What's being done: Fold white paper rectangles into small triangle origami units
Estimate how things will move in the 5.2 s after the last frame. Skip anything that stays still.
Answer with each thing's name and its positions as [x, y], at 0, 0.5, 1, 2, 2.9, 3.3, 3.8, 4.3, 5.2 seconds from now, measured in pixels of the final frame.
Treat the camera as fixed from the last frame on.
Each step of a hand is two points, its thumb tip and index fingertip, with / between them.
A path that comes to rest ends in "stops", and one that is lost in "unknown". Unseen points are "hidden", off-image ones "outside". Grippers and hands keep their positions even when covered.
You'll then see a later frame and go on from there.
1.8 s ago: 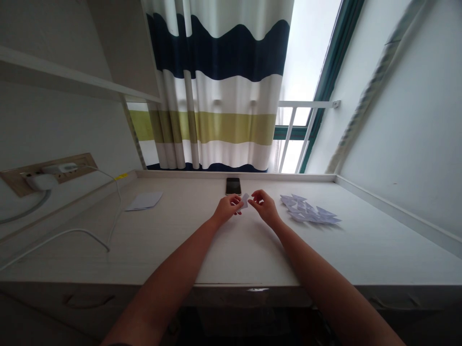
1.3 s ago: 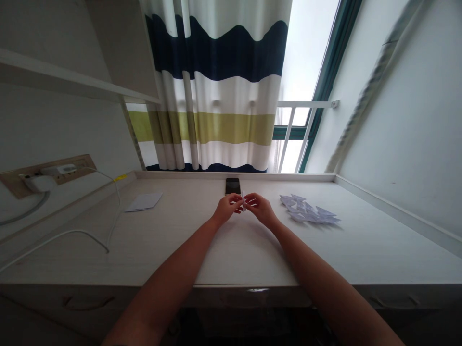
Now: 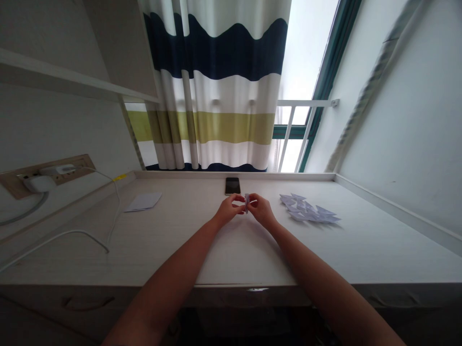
left hand: [249, 207]/[245, 201] [250, 211]/[248, 201] [252, 207]/[249, 203] [243, 200]/[242, 197] [245, 200]/[243, 197] [247, 202]/[243, 201] [246, 200]/[243, 200] [248, 203]/[246, 203] [245, 201]/[243, 199]

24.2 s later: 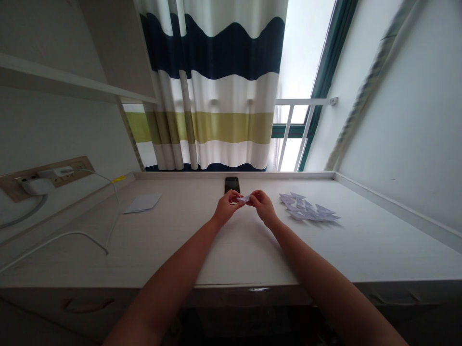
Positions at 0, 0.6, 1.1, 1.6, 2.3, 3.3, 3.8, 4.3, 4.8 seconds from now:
left hand: [246, 203]/[240, 198] [244, 198]/[236, 197] [244, 200]/[236, 196] [240, 196]/[241, 196] [236, 192]/[238, 194] [243, 200]/[242, 195] stops
right hand: [249, 195]/[252, 197] [250, 194]/[252, 196] [244, 200]/[244, 199] [245, 198]/[246, 198] [244, 199]/[246, 200] [241, 203]/[245, 202] [243, 203]/[245, 202] stops

